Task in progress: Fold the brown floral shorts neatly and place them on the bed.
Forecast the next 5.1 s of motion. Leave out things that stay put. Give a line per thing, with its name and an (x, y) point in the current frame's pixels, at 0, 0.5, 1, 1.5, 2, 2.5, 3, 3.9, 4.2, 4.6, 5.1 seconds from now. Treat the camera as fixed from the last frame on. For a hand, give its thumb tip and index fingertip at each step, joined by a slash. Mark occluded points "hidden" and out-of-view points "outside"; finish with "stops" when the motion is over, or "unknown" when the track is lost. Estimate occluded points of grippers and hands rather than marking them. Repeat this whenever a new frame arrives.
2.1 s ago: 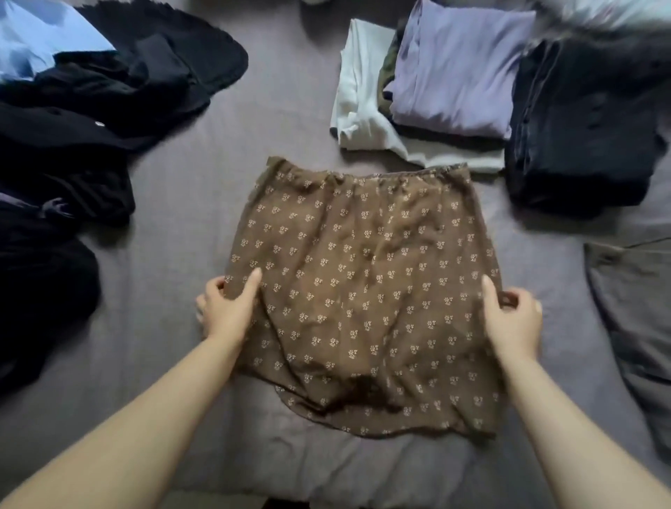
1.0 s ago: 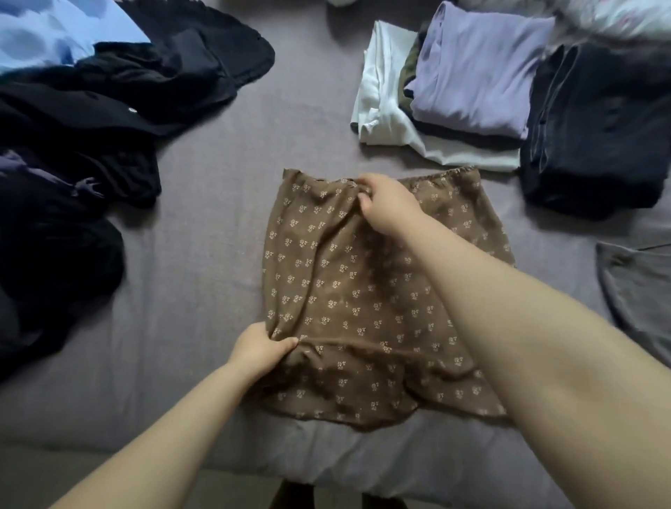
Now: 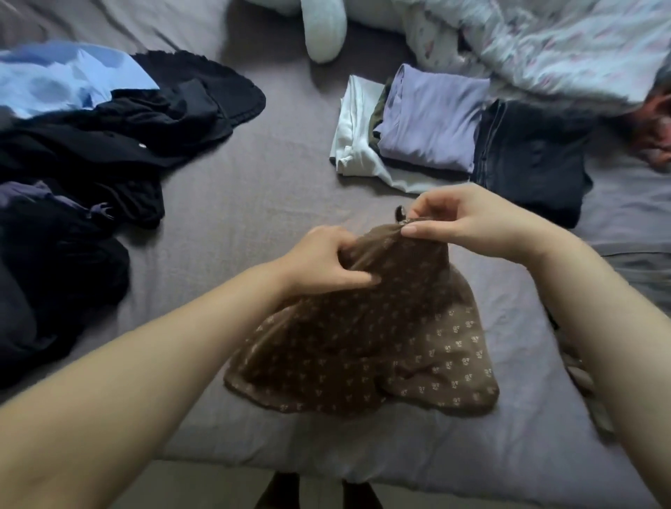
brown floral shorts: (372, 325) (436, 338) (465, 178) (488, 174) (468, 113) (429, 204) (361, 327) (359, 298) (365, 289) (361, 283) (316, 274)
left hand: (381, 279)/(357, 271) (340, 304)/(342, 251) outside (239, 83)/(177, 66) outside (219, 267)/(220, 264) (196, 494)/(230, 456) (263, 231)/(265, 231) (289, 260)/(279, 239) (349, 319)/(344, 295) (320, 344)/(317, 324)
right hand: (399, 233)/(403, 233) (657, 227)/outside outside outside outside outside (471, 479)/(463, 467) (465, 256)/(467, 250) (453, 270)/(474, 262) (454, 314)/(468, 308) (321, 309)/(326, 278)

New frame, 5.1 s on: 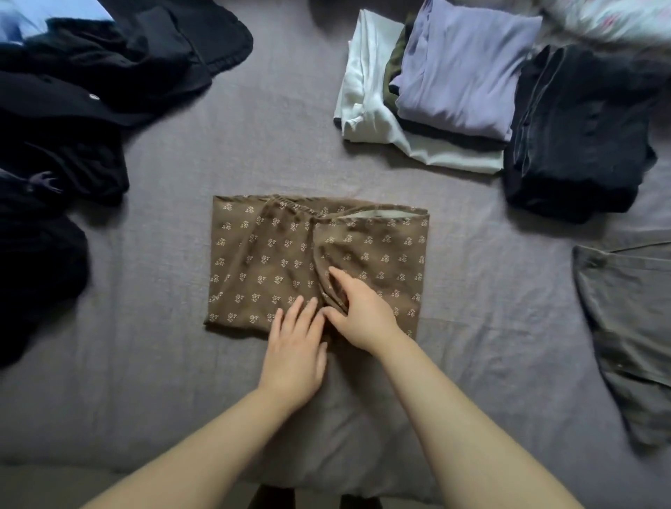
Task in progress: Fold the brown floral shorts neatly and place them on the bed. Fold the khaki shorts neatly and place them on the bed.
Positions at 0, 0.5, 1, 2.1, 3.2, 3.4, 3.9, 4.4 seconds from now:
brown floral shorts: (318, 264) (318, 271) (272, 266) (353, 266) (599, 119) stops
khaki shorts: (632, 331) (632, 331) (632, 331) (632, 331) (632, 331) (632, 331) (670, 333) (513, 339)
left hand: (323, 348)/(318, 321) (236, 264)/(187, 278) (224, 272)/(232, 278) (336, 241)/(337, 242) (555, 169)/(536, 152) (544, 170)/(508, 178) (572, 323)/(547, 307) (473, 386)/(461, 371)
right hand: (324, 306)/(329, 268) (405, 277)/(430, 281) (280, 259)/(283, 249) (402, 256)/(397, 252) (629, 171)/(650, 146) (637, 215)/(660, 206) (616, 361)/(619, 339) (473, 352)/(447, 318)

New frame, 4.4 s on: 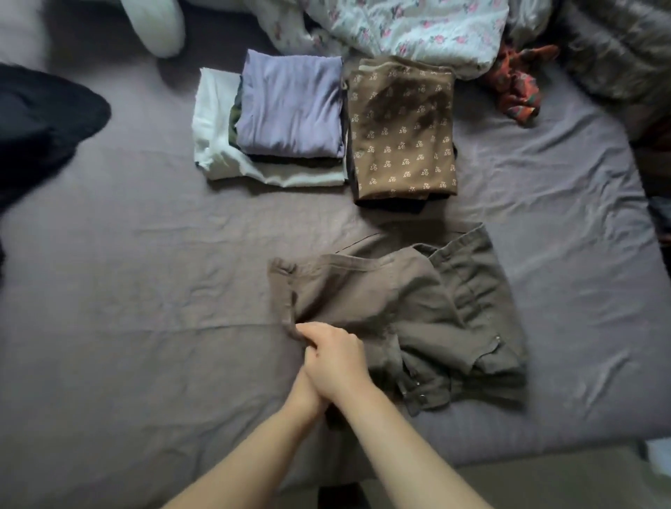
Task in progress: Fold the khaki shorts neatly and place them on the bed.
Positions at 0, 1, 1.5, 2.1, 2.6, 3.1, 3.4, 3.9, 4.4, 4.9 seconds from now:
khaki shorts: (404, 320) (304, 303) (289, 306) (288, 299) (287, 302) (296, 305) (298, 305) stops
left hand: (333, 370)/(331, 359) (219, 444)/(216, 411) (199, 403)/(204, 400) (201, 410)/(201, 405) (191, 426)/(190, 392) (201, 448)/(219, 420) (215, 358)/(226, 347) (198, 342)/(224, 320) (196, 340)/(225, 320) (214, 337)/(228, 320)
right hand: (308, 341)/(290, 317) (276, 439)/(270, 394) (239, 422)/(241, 418) (210, 414)/(209, 407) (207, 405)/(209, 390) (237, 408)/(238, 400) (232, 368)/(228, 363) (227, 343)/(227, 338) (223, 339)/(222, 340) (218, 371)/(223, 376)

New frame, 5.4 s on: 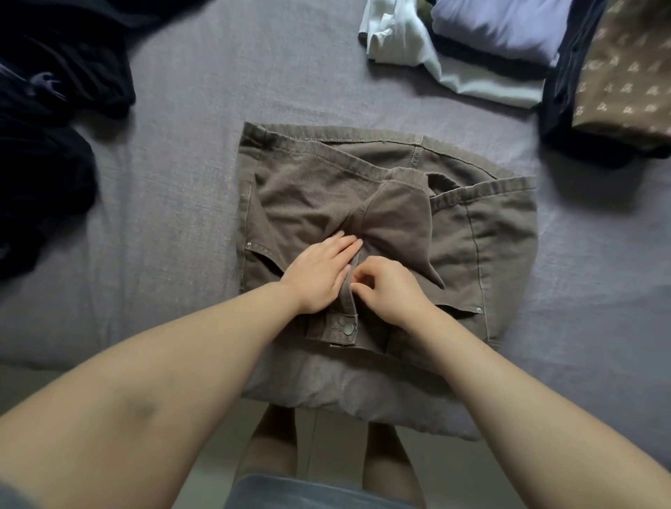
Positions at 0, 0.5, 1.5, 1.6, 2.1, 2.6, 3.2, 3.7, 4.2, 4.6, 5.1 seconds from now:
left hand: (348, 263)/(358, 236) (358, 270)/(345, 250) (364, 277)/(346, 286) (368, 269)/(356, 275) (369, 270)/(363, 272) (365, 283)/(363, 281) (374, 271)/(367, 271) (360, 321)/(351, 327) (358, 328)/(347, 338) (371, 278)/(361, 284) (369, 276)/(365, 283)
right hand: (352, 284)/(352, 284) (359, 292)/(360, 290) (357, 292)/(358, 288) (363, 284)/(364, 282) (372, 302)/(374, 302) (364, 295)/(367, 296) (376, 292)/(378, 290) (368, 291)/(371, 292) (366, 302)/(367, 301) (373, 298)/(374, 298) (370, 314)/(371, 314)

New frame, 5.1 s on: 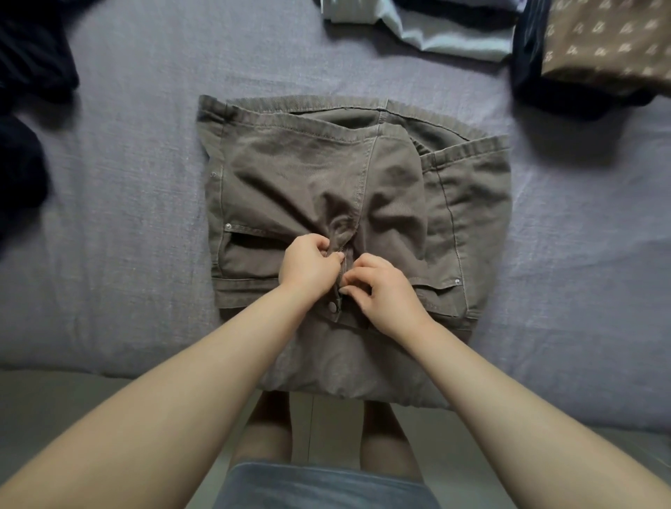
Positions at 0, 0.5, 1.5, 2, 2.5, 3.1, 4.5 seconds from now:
left hand: (341, 251)/(335, 259) (336, 259)/(333, 260) (339, 273)/(336, 268) (341, 268)/(335, 263) (330, 340)/(337, 287) (225, 293)/(182, 237) unknown
right hand: (342, 290)/(344, 290) (340, 283)/(337, 283) (345, 286)/(346, 291) (343, 287)/(342, 290) (349, 286)/(358, 279) (504, 316)/(536, 254) unknown

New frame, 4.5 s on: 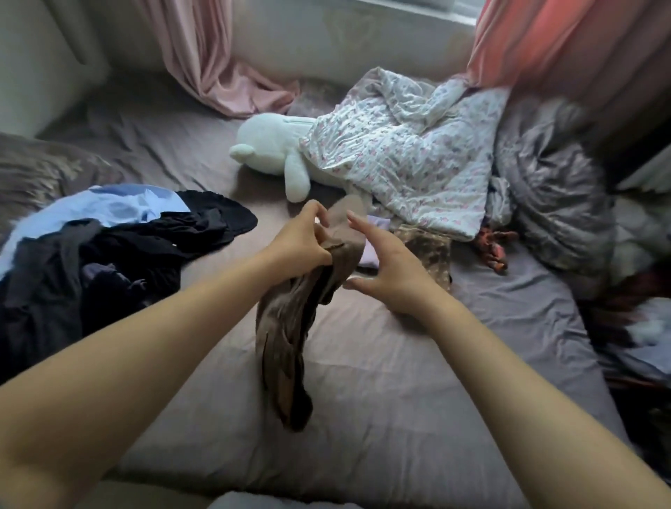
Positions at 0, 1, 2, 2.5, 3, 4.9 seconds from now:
khaki shorts: (299, 310) (319, 385) (324, 359) (315, 378) (319, 367) (254, 364)
left hand: (330, 254)/(327, 229) (265, 311)/(261, 324) (229, 335)/(226, 344) (292, 321)/(291, 303) (288, 321)/(281, 302) (241, 437)/(224, 466)
right hand: (345, 285)/(346, 217) (420, 315)/(407, 325) (406, 382)/(402, 391) (359, 337)/(369, 310) (366, 321)/(386, 307) (211, 367)/(217, 364)

